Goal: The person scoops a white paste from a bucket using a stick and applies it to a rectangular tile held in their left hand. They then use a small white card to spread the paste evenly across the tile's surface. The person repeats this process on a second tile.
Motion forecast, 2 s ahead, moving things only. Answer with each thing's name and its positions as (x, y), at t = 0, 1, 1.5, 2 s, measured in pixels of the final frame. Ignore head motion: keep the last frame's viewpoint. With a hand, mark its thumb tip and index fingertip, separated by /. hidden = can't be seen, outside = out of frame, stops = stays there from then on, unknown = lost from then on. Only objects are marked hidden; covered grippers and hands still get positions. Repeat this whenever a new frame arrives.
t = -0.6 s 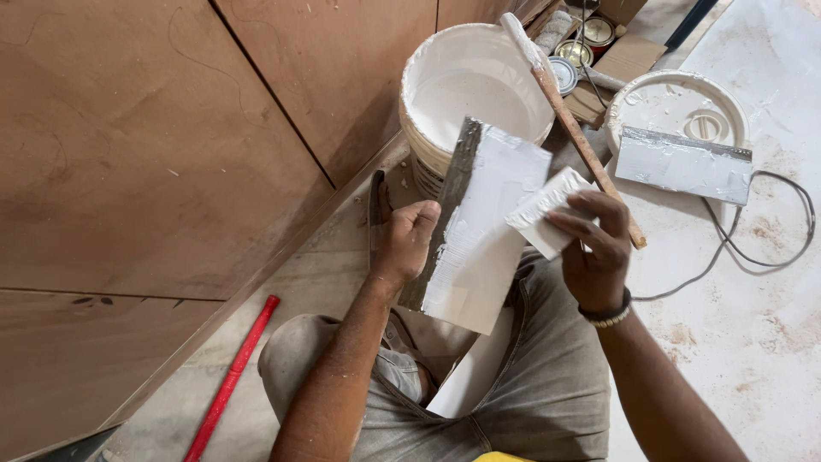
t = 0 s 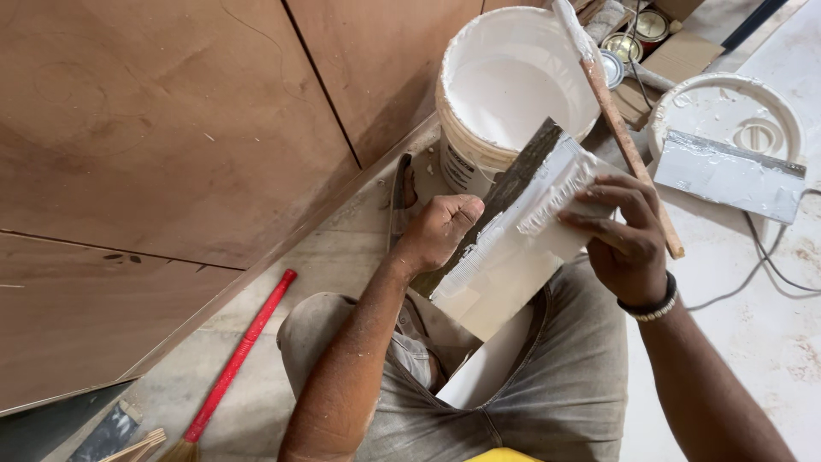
large rectangular metal putty blade: (511, 231) (484, 198) (441, 183) (434, 166)
small white scraper card: (562, 210) (590, 256) (557, 254) (567, 254)
left hand: (483, 202)/(465, 229) (436, 177)/(426, 211) (400, 167)/(406, 191) (389, 154)/(401, 156)
right hand: (586, 223)/(563, 214) (601, 271)/(587, 258) (550, 275)/(549, 262) (561, 270)/(563, 264)

